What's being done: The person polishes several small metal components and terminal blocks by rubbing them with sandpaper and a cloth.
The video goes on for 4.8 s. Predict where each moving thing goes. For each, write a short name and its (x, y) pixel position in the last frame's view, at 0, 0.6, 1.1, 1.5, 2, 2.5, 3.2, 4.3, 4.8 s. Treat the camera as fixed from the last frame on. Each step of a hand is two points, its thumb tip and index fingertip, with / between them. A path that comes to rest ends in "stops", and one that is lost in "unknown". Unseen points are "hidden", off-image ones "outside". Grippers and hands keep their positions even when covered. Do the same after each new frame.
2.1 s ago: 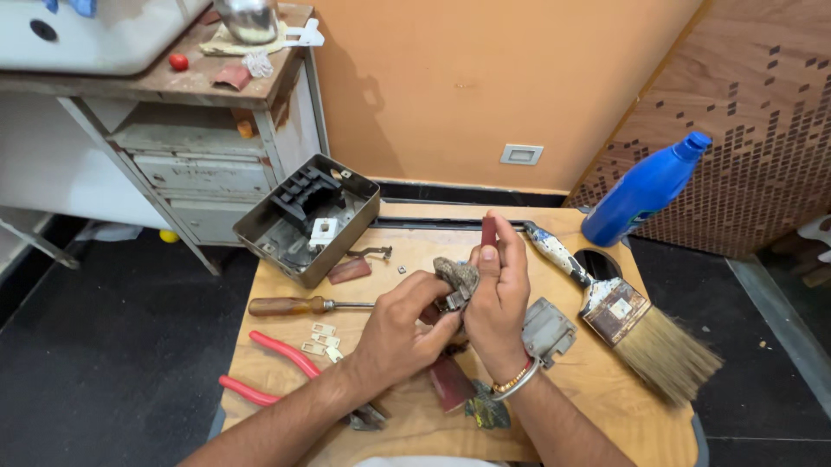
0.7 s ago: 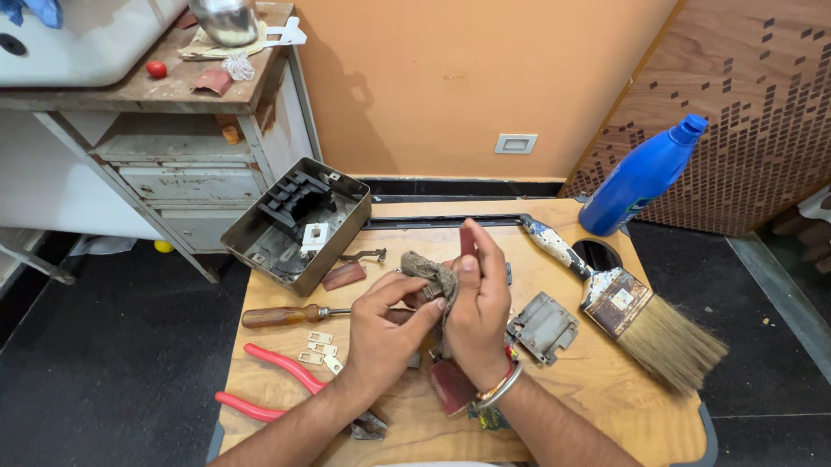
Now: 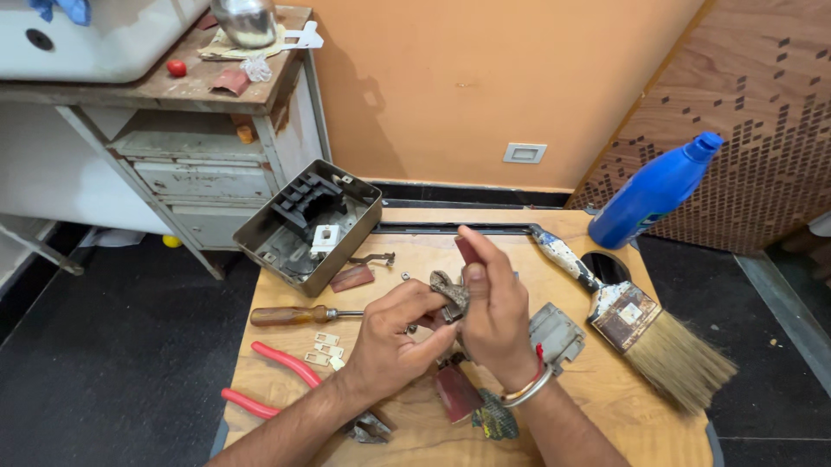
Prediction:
grey laminated metal block: (445, 313) (423, 275) (430, 274) (459, 298) (445, 302) (448, 296) (449, 293) (441, 286) (444, 304)
grey-brown patterned cloth: (449, 292) (577, 356) (586, 383) (613, 394) stops
small folded red sandpaper: (466, 250) (483, 277) (497, 298) (508, 315) (467, 279) (498, 262) (451, 305) (442, 302) (453, 292)
left hand: (452, 328)/(448, 309) (410, 283)/(415, 260) (422, 290)/(414, 268) (454, 316)/(445, 295) (449, 308)/(438, 295) (447, 309)/(434, 295) (444, 314)/(432, 292) (433, 306)/(423, 287) (447, 313)/(440, 293)
right hand: (476, 264)/(469, 234) (593, 351)/(582, 305) (616, 364)/(599, 323) (517, 337)/(518, 297) (469, 299)/(477, 276) (497, 279)/(509, 263) (455, 324)/(461, 300) (448, 319)/(454, 299) (460, 312)/(465, 292)

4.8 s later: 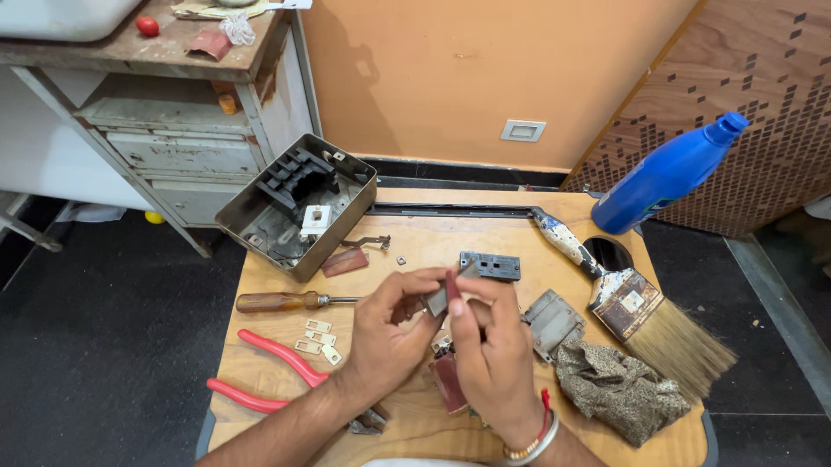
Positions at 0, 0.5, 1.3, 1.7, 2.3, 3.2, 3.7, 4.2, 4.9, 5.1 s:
grey laminated metal block: (441, 297) (432, 284) (434, 294) (436, 303) (435, 301) (437, 301) (432, 306) (426, 303) (428, 309) (426, 311)
small folded red sandpaper: (452, 285) (437, 295) (488, 248) (464, 268) (491, 254) (474, 249) (457, 260) (448, 265) (456, 262) (452, 282)
left hand: (444, 306)/(437, 285) (432, 302)/(416, 285) (435, 306)/(409, 301) (437, 314)/(413, 303) (439, 312)/(415, 298) (437, 313)/(413, 301) (440, 315)/(412, 308) (435, 309)/(405, 307) (433, 313)/(406, 316) (433, 313)/(406, 321)
right hand: (458, 306)/(464, 286) (446, 315)/(449, 286) (490, 263)/(491, 246) (468, 284)/(471, 268) (493, 268)/(492, 255) (481, 261)/(477, 249) (464, 272)/(465, 257) (450, 282)/(459, 264) (457, 277)/(465, 266) (452, 298)/(457, 280)

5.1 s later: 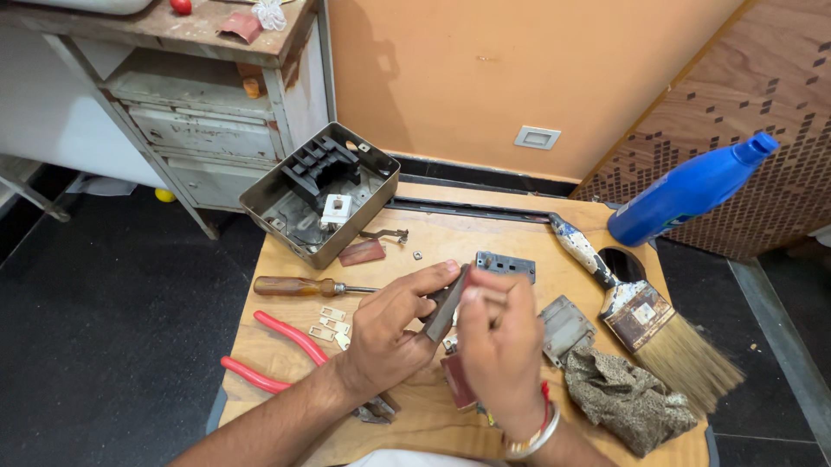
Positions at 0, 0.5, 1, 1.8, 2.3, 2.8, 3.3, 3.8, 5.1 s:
grey laminated metal block: (447, 304) (438, 297) (447, 300) (447, 291) (435, 294) (433, 296) (438, 292) (432, 285) (429, 279)
small folded red sandpaper: (473, 278) (446, 305) (458, 289) (477, 263) (461, 280) (450, 288) hidden hidden (458, 266)
left hand: (452, 306)/(426, 312) (450, 301)/(424, 300) (454, 307)/(452, 275) (453, 303)/(437, 292) (453, 299)/(426, 292) (452, 302)/(423, 297) (452, 296)/(425, 293) (441, 294)/(426, 288) (441, 285)/(420, 282)
right hand: (472, 293)/(477, 276) (449, 318)/(455, 298) (476, 283)/(481, 269) (477, 271)/(478, 248) (466, 288)/(465, 263) (456, 300)/(455, 277) (468, 272)/(469, 252) (438, 303)/(436, 280) (472, 276)/(469, 241)

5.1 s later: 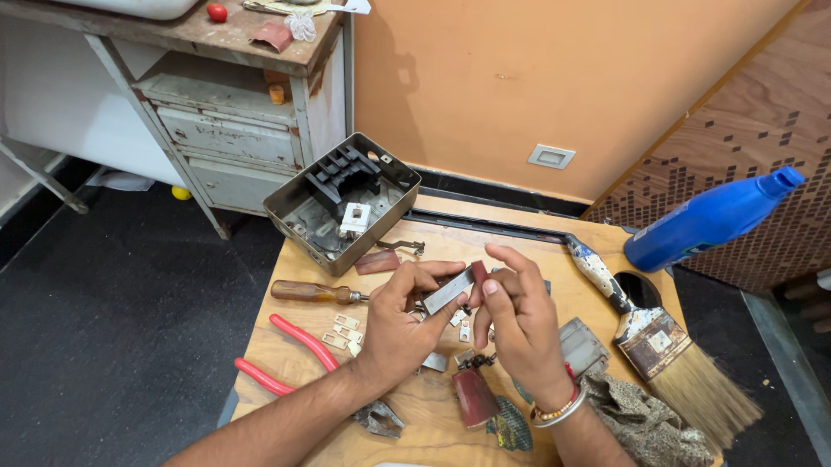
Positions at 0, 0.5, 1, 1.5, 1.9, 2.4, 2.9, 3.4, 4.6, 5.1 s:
small folded red sandpaper: (478, 279) (493, 282) (480, 279) hidden hidden hidden hidden hidden (504, 259) (475, 271)
left hand: (461, 298)/(440, 293) (458, 294)/(436, 292) (463, 305)/(442, 300) (467, 309)/(444, 299) (463, 302)/(434, 294) (463, 303)/(445, 296) (463, 306)/(443, 303) (466, 309)/(447, 305) (464, 299)/(441, 294) (435, 282)/(451, 258)
right hand: (492, 290)/(490, 255) (512, 285)/(493, 264) (484, 285)/(478, 264) (489, 280)/(485, 259) (466, 303)/(452, 277) (484, 278)/(478, 257) (463, 301)/(453, 285) (468, 297)/(463, 280) (504, 271)/(511, 238) (479, 307)/(471, 285)

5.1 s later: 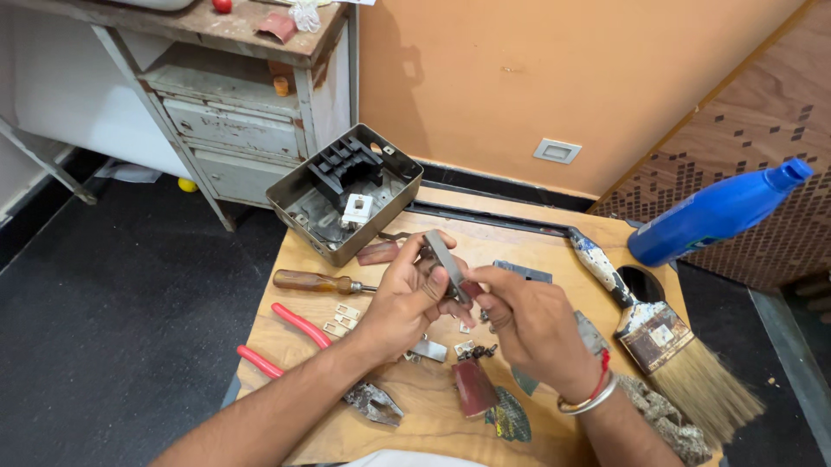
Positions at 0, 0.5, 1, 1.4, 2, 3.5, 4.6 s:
grey laminated metal block: (445, 266) (437, 308) (435, 290) (433, 305) (438, 287) (449, 292) (447, 299)
small folded red sandpaper: (477, 258) (447, 270) (467, 255) (484, 243) (508, 226) hidden hidden
left hand: (437, 268)/(454, 245) (438, 261)/(450, 278) (430, 258)/(463, 267) (416, 252)/(476, 273) (433, 255)/(440, 261) (463, 302)/(473, 264) (460, 305)/(475, 270)
right hand: (481, 293)/(473, 271) (452, 292)/(454, 271) (425, 333)/(423, 316) (438, 305)/(447, 308) (513, 236)/(517, 215) (473, 270)/(481, 266) (464, 279)/(468, 277)

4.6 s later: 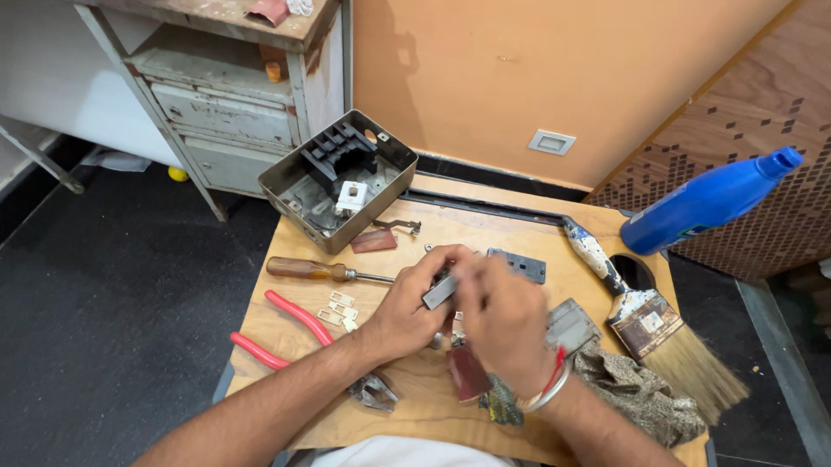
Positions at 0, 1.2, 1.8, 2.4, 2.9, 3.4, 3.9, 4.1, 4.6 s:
grey laminated metal block: (441, 289) (451, 275) (453, 275) (447, 276) (454, 273) (448, 284) (464, 270) (448, 290) (443, 290)
small folded red sandpaper: hidden (461, 269) (470, 262) (461, 262) (467, 257) (474, 252) hidden hidden hidden
left hand: (455, 294)/(470, 260) (450, 298)/(454, 241) (456, 292)/(457, 242) (454, 290)/(453, 239) (447, 292)/(471, 248) (465, 294)/(467, 258) (458, 303)/(464, 258) (461, 301)/(461, 270) (459, 296)/(464, 254)
right hand: (458, 268)/(462, 266) (463, 275)/(472, 262) (476, 264)/(481, 258) (466, 267)/(469, 261) (440, 299)/(443, 279) (478, 258)/(480, 244) (431, 308)/(432, 285) (460, 268)/(462, 249) (447, 285)/(446, 265)

